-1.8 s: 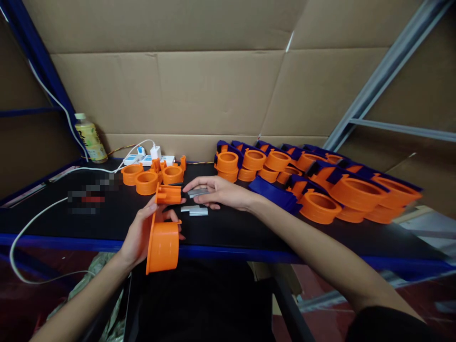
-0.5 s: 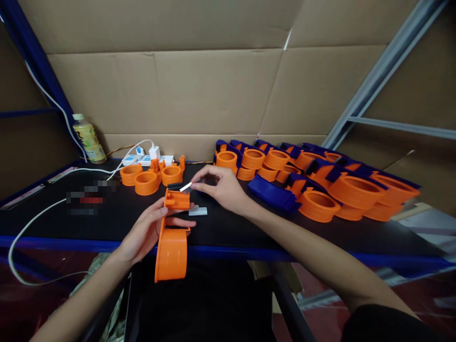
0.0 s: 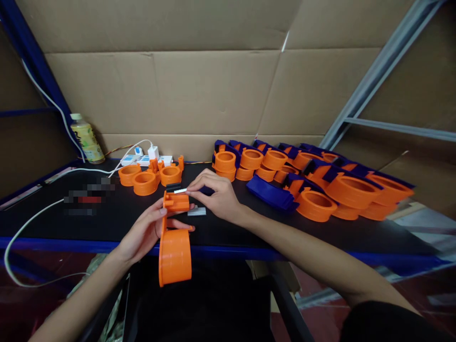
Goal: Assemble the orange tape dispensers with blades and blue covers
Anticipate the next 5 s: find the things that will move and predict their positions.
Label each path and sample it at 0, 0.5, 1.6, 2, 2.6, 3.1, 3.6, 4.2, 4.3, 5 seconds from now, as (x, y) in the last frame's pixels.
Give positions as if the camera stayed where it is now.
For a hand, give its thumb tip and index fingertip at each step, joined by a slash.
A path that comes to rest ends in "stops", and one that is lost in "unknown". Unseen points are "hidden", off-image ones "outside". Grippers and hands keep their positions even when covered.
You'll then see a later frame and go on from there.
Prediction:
orange tape dispenser body: (174, 243) (168, 238) (170, 240) (167, 251) (168, 242) (177, 229) (180, 236) (169, 242) (167, 243) (149, 237)
serrated metal blade: (180, 191) (173, 189) (175, 189) (181, 197) (175, 190) (165, 187) (169, 190) (159, 195) (165, 193) (157, 188)
black roller: hidden hidden hidden hidden hidden (180, 186) (172, 195) (167, 200) (165, 199) (158, 194)
left hand: (168, 208)/(182, 197) (163, 203)/(180, 198) (164, 205)/(180, 197) (168, 213)/(185, 203) (164, 207)/(179, 198) (166, 202)/(172, 190) (170, 207)/(175, 198) (164, 201)/(178, 206) (164, 202)/(177, 212) (150, 193)/(170, 203)
right hand: (188, 191)/(190, 193) (197, 176)/(187, 176) (195, 191)/(188, 188) (174, 201)/(164, 199) (178, 197)/(171, 194) (188, 188)/(177, 181) (176, 196)/(169, 191) (179, 200)/(161, 195) (175, 208)/(161, 201) (195, 179)/(184, 177)

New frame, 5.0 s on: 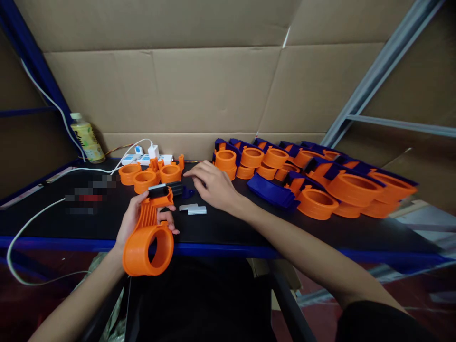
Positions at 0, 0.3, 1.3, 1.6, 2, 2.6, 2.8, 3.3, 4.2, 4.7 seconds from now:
orange tape dispenser body: (150, 236) (157, 235) (160, 231) (157, 234) (155, 238) (162, 241) (163, 244) (164, 246) (176, 239) (175, 225)
serrated metal blade: (157, 187) (158, 187) (159, 186) (156, 186) (157, 188) (163, 192) (163, 194) (162, 195) (149, 195) hidden
black roller: (158, 193) (161, 192) (161, 192) (159, 192) (159, 195) (163, 198) (162, 200) (161, 201) (153, 201) hidden
small blue side cap: (191, 193) (191, 193) (174, 185) (173, 188) (168, 192) (176, 198) (173, 199) (172, 201) (169, 195) hidden
left hand: (150, 192)/(170, 202) (154, 193)/(171, 201) (156, 190)/(168, 184) (153, 190)/(163, 187) (154, 192)/(168, 193) (171, 202)/(171, 203) (170, 202)/(170, 203) (169, 202)/(170, 203) (140, 203)/(158, 189) (125, 208)/(154, 185)
right hand: (196, 177)/(184, 176) (193, 195)/(188, 192) (181, 192)/(180, 189) (176, 193)/(178, 183) (173, 204)/(169, 189) (178, 208)/(175, 193) (177, 211)/(174, 198) (179, 212)/(175, 202) (179, 211)/(174, 200) (178, 212)/(175, 212)

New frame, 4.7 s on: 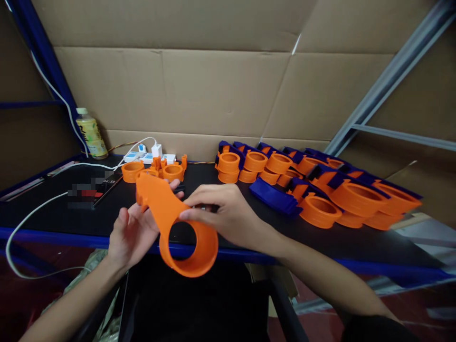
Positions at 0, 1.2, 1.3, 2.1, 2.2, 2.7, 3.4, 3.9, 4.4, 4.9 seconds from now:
orange tape dispenser body: (178, 226) (187, 233) (190, 235) (187, 242) (183, 245) (168, 256) (177, 238) (191, 183) (204, 169) (205, 169)
serrated metal blade: hidden hidden hidden hidden hidden (151, 253) (146, 214) hidden hidden hidden
small blue side cap: hidden (161, 198) (161, 201) (159, 208) (160, 208) (152, 284) (149, 232) (171, 161) (202, 155) (207, 156)
curved blue cover: (274, 193) (246, 180) (221, 194) (188, 212) (190, 215) (196, 259) (191, 230) (193, 166) hidden hidden
left hand: (130, 206)/(158, 185) (169, 201)/(176, 200) (169, 204)/(176, 200) (175, 211)/(175, 201) (174, 211)/(176, 201) (177, 294)/(172, 224) (168, 236)/(160, 198) (160, 197)/(163, 183) (176, 215)/(184, 202) (180, 221)/(191, 218)
right hand: (182, 213)/(179, 213) (249, 180)/(249, 179) (228, 194)/(227, 192) (197, 227)/(200, 227) (193, 231)/(195, 223) (193, 247)/(197, 233) (198, 243)/(189, 214) (198, 170)/(195, 165) (208, 159)/(208, 158) (184, 165)/(182, 162)

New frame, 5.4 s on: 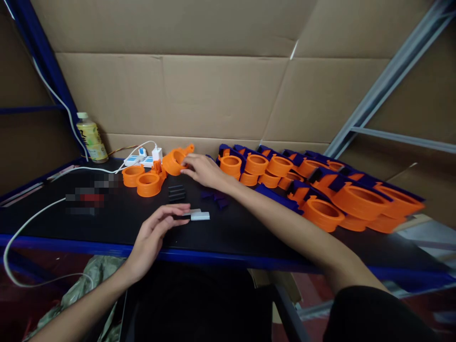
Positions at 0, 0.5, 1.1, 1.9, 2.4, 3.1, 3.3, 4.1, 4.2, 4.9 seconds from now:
orange tape dispenser body: (176, 161) (177, 230) (161, 249) (163, 252) (174, 239) (175, 250) (164, 247) (164, 253) stops
black roller: (177, 197) (177, 197) (177, 197) (177, 192) (180, 191) (166, 202) (163, 198) (165, 202) stops
left hand: (172, 212)/(184, 211) (164, 206)/(175, 192) (169, 208)/(176, 207) (173, 209)/(175, 207) (169, 203)/(169, 198) (173, 206)/(172, 199) (162, 199)/(173, 206) (166, 204)/(172, 209) stops
right hand: (183, 170)/(183, 169) (199, 255)/(187, 260) (203, 196)/(196, 189) (186, 198)/(182, 193) (193, 181)/(186, 178) (184, 202)/(171, 197) (190, 198)/(172, 196) (222, 192)/(216, 189) (223, 190)/(218, 191) (226, 200)/(218, 192)

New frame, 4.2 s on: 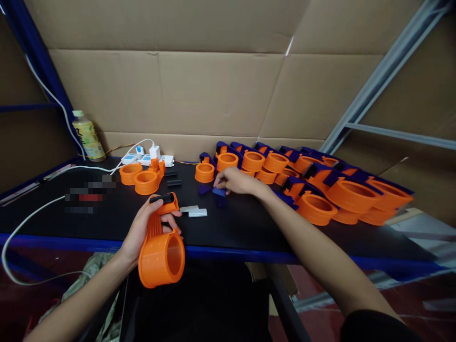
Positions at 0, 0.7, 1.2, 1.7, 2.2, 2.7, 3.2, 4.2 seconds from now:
orange tape dispenser body: (161, 245) (162, 245) (165, 243) (162, 245) (160, 246) (163, 248) (175, 247) (179, 208)
small blue side cap: (219, 192) (220, 192) (183, 194) (179, 199) (178, 202) (178, 202) (178, 194) hidden
right hand: (221, 186)/(216, 188) (224, 196)/(216, 189) (185, 203)/(183, 185) (177, 212)/(177, 193) (178, 214)/(176, 196) (178, 214)/(174, 197) (182, 207)/(175, 190) (188, 197)/(179, 200)

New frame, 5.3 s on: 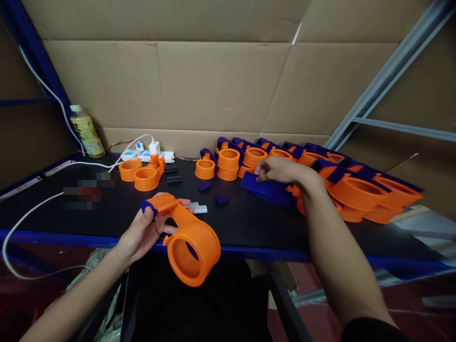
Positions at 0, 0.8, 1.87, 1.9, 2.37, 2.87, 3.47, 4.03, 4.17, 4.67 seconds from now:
orange tape dispenser body: (187, 238) (195, 232) (166, 250) (166, 249) (177, 222) (204, 153) (203, 156) (199, 160) (197, 163) (175, 164)
small blue side cap: (148, 207) (157, 203) (153, 278) (153, 276) (137, 206) (200, 137) (200, 141) (191, 146) (188, 153) hidden
curved blue cover: (265, 186) (182, 201) (194, 248) (194, 246) (167, 199) hidden hidden hidden hidden hidden
left hand: (152, 205)/(176, 199) (166, 196)/(171, 201) (184, 284)/(163, 222) (184, 283)/(163, 222) (149, 196)/(153, 190) (164, 200)/(171, 192) (170, 204)/(179, 203) (172, 205)/(180, 206) stops
right hand: (255, 179)/(257, 175) (191, 205)/(191, 206) (186, 229)/(194, 224) (186, 228)/(195, 223) (189, 218)/(175, 198) (213, 145)/(211, 140) (210, 145)/(213, 143) (207, 152)/(203, 148) (203, 153)/(199, 152) (187, 158)/(190, 153)

